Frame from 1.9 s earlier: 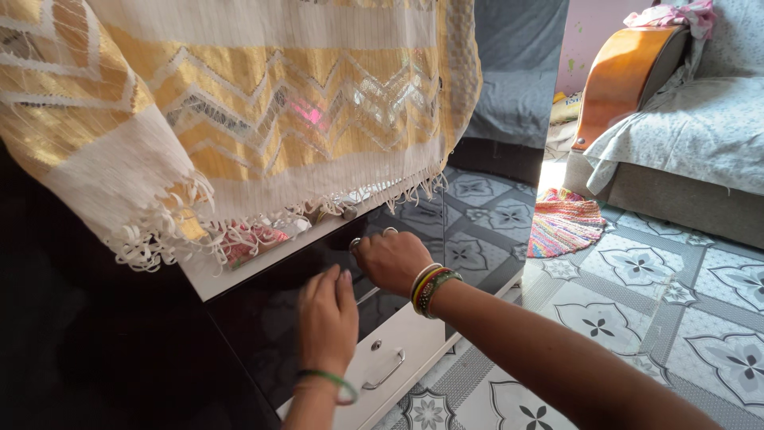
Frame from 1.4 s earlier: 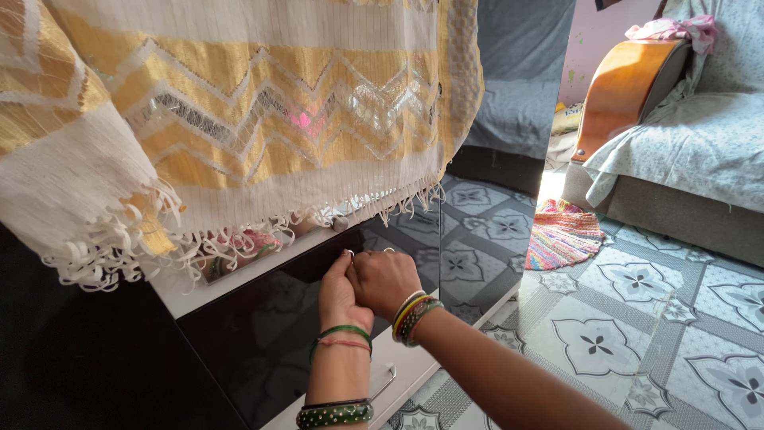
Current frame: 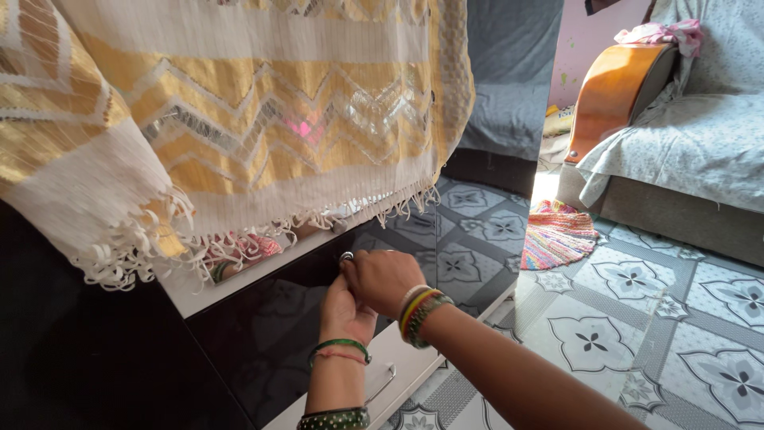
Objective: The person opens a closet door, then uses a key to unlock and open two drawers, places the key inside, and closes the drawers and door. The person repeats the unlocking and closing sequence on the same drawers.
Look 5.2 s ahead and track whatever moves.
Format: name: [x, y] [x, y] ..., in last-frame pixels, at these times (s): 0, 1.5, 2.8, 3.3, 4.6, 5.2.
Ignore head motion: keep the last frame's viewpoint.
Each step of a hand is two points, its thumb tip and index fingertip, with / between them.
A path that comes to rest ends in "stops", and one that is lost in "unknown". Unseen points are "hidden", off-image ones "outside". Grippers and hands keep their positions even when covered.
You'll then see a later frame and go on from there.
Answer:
glossy black drawer: [316, 311] [353, 354] [377, 405] [375, 401] [410, 397] [410, 397]
small silver keys: [349, 258] [388, 282] [321, 395] [192, 425] [304, 415] hidden
red-headed key with keychain: hidden hidden hidden hidden [377, 406] [314, 383]
left hand: [346, 265]/[354, 260] [332, 346]/[286, 310] [328, 407]/[329, 402] [204, 416]/[194, 407] [310, 415]/[303, 427] [288, 400]/[272, 384]
right hand: [344, 263]/[363, 273] [400, 272]/[406, 307] [368, 334]/[357, 328] [286, 405]/[302, 369] [382, 404]/[382, 385] [327, 377]/[320, 370]

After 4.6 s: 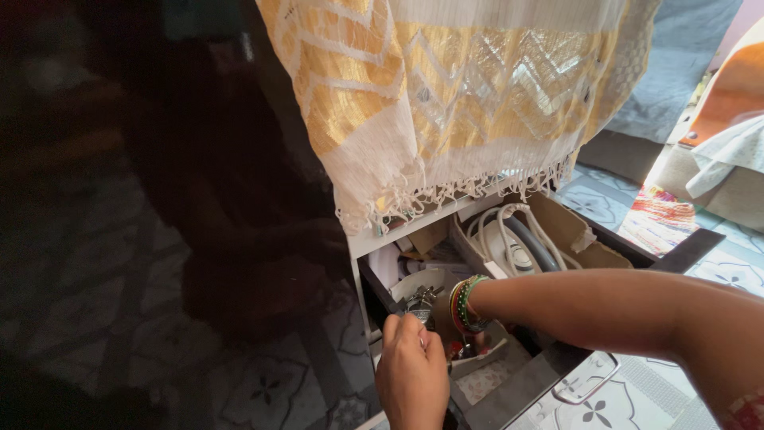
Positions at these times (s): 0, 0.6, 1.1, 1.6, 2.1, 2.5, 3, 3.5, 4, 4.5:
glossy black drawer: [525, 340] [525, 340] [525, 340] [525, 340] [525, 340] [525, 340] [486, 296] [428, 243] stops
small silver keys: [420, 334] hidden hidden hidden hidden hidden hidden [425, 279] [448, 293] [465, 297]
red-headed key with keychain: [462, 350] [436, 308] [439, 298] [456, 309] [449, 267] [479, 230] [682, 185] [532, 337] [504, 342] [498, 350]
left hand: [426, 336]/[420, 345] [405, 320]/[388, 306] [412, 292]/[425, 278] [443, 283]/[421, 260] [444, 262]/[456, 269] [461, 259]/[454, 248] [501, 314]/[500, 300] [423, 235]/[437, 235] [444, 246]/[464, 244] [414, 252]/[427, 262]
right hand: [468, 349]/[467, 333] [449, 305]/[440, 299] [453, 294]/[443, 287] [488, 246]/[466, 229] [465, 226]/[435, 218] [457, 184]/[452, 213] [746, 69]/[689, 117] [474, 274]/[470, 286] [469, 279]/[461, 280] [477, 271]/[474, 275]

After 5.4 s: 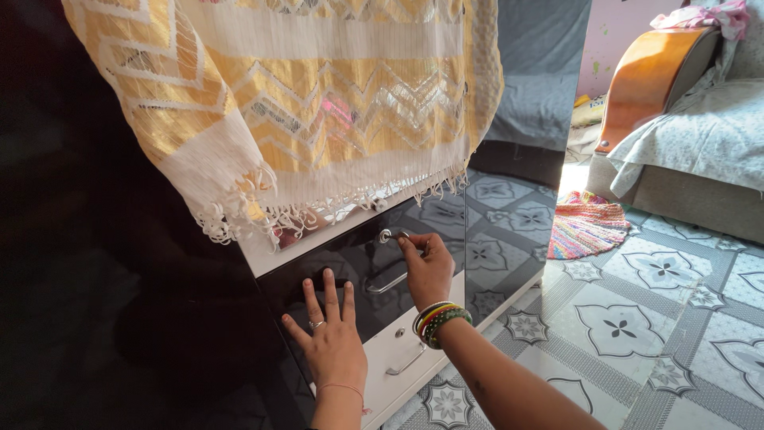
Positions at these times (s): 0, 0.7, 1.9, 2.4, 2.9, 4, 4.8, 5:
red-headed key with keychain: hidden hidden [479, 383] [502, 259] hidden outside outside outside
left hand: [337, 333]/[346, 282] [338, 336]/[347, 287] [457, 356]/[455, 360] [480, 224]/[478, 228] outside outside outside outside
right hand: [403, 239]/[410, 244] [388, 243]/[397, 249] [454, 315]/[436, 330] [512, 244]/[505, 287] unknown

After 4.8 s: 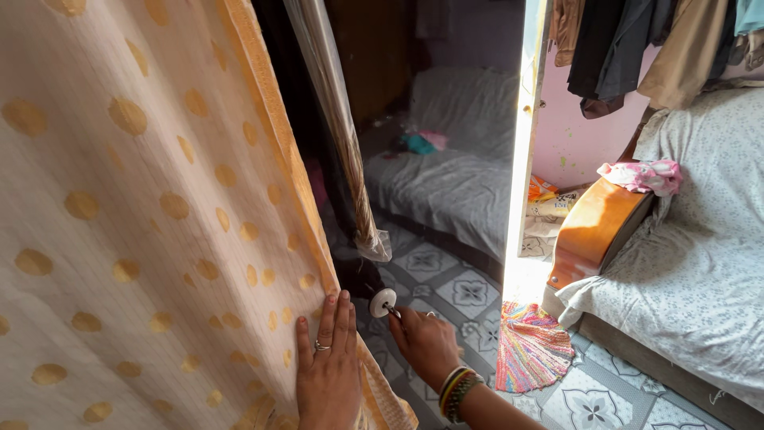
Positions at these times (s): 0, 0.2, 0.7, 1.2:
red-headed key with keychain: [393, 312] [389, 313] [402, 318] [452, 356]
right hand: [392, 321]/[399, 319] [388, 314]/[403, 333] [403, 324]/[420, 339] [463, 343]/[435, 362]

